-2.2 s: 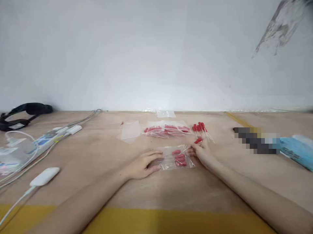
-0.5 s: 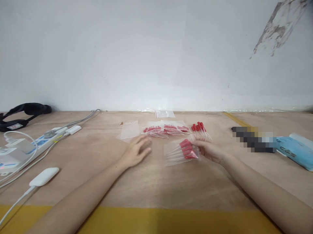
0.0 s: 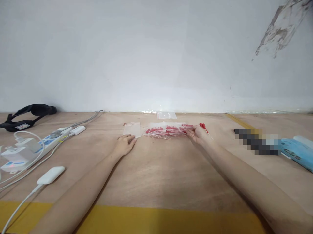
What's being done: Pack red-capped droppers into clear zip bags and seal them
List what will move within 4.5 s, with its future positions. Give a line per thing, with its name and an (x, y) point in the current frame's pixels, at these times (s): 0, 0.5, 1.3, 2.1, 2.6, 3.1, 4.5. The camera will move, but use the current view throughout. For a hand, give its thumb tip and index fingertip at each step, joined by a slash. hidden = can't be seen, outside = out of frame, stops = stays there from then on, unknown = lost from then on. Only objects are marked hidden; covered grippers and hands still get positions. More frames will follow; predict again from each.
clear zip bag: (132, 131) (132, 132) (177, 164) (177, 161) (175, 161) (178, 160) (179, 160)
red-capped dropper: hidden hidden (207, 126) (193, 151) (186, 157) (178, 162) (178, 164)
left hand: (135, 139)/(135, 137) (133, 138)/(131, 138) (156, 169)/(163, 171) (164, 174)/(168, 156) stops
right hand: (190, 124)/(188, 124) (201, 131)/(206, 133) (206, 126)/(208, 126) (195, 146)/(197, 147) (191, 158)/(190, 156) (190, 161)/(183, 158) (210, 121)/(211, 119)

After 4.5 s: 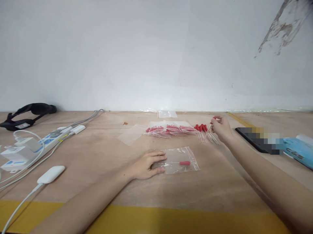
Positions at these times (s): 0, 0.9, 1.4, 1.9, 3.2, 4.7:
red-capped dropper: (211, 127) (188, 155) (178, 160) (178, 160) hidden hidden
red-capped dropper: hidden hidden hidden hidden (188, 153) (177, 159)
left hand: (164, 171)/(169, 157) (164, 170)/(168, 152) (164, 170)/(169, 159) (164, 169)/(165, 164) (164, 169)/(169, 155) (163, 169)/(169, 160)
right hand: (211, 120)/(212, 118) (192, 156)/(194, 155) (199, 140)/(202, 140) (197, 129)/(199, 130) (195, 151)/(193, 147) (198, 134)/(200, 133)

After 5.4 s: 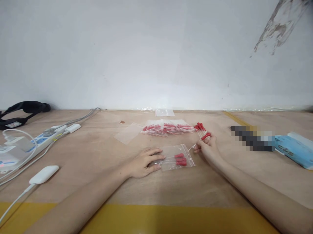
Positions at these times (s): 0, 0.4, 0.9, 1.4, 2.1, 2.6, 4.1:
red-capped dropper: (200, 141) (196, 145) (185, 149) (176, 153) (170, 153) (170, 153) hidden
red-capped dropper: hidden hidden hidden hidden hidden (202, 131) (182, 149)
right hand: (195, 142)/(205, 134) (194, 142)/(200, 139) (190, 147)/(192, 144) (185, 151)/(185, 150) (198, 133)/(199, 135) (199, 131)/(201, 133) (185, 149)/(185, 148)

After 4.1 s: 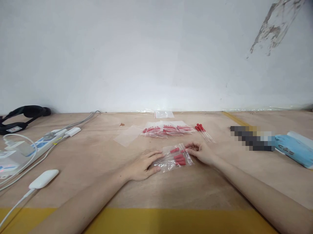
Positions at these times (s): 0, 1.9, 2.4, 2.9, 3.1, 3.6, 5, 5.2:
clear zip bag: (173, 158) hidden (145, 131) stops
clear zip bag: (128, 135) (154, 155) (164, 154) (168, 155) stops
red-capped dropper: hidden hidden hidden hidden (208, 131) (196, 140) (178, 155) (179, 156)
left hand: (160, 168)/(166, 155) (155, 166)/(158, 156) (157, 164)/(162, 160) (161, 166)/(165, 158) (160, 167)/(165, 158) (159, 164)/(165, 157) stops

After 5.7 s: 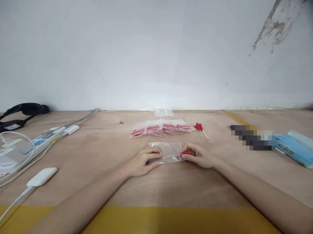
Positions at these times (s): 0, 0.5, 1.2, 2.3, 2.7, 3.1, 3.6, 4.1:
red-capped dropper: (178, 155) (173, 158) (171, 161) stops
red-capped dropper: hidden hidden hidden (200, 132) (204, 131) (197, 142) (180, 153) (174, 156)
right hand: (184, 157)/(184, 155) (183, 155)/(181, 161) (183, 151)/(185, 153) (197, 128)/(201, 131) (200, 125)/(203, 125) (198, 138)/(201, 134) (187, 154)/(187, 151) (183, 155)/(180, 154)

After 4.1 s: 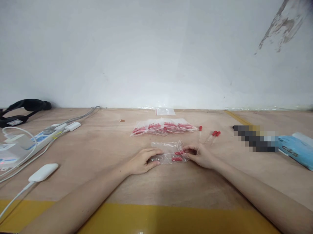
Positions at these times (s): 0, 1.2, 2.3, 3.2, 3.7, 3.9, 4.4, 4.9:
red-capped dropper: (200, 133) (200, 133) (201, 133) (172, 155) stops
red-capped dropper: (215, 137) (215, 137) (215, 137) (215, 137) (211, 136) (210, 136) (200, 139) (182, 144)
red-capped dropper: (212, 136) (212, 136) (212, 136) (212, 136) (207, 135) (206, 135) (195, 131) (195, 131)
left hand: (160, 163)/(166, 153) (160, 163)/(166, 155) (159, 162)/(165, 157) (160, 163)/(166, 153) (160, 163)/(166, 155) (160, 163)/(166, 155) (160, 163)/(166, 155) (160, 163)/(164, 146)
right hand: (184, 154)/(181, 153) (183, 150)/(186, 152) (202, 126)/(205, 122) (183, 153)/(178, 154) unknown

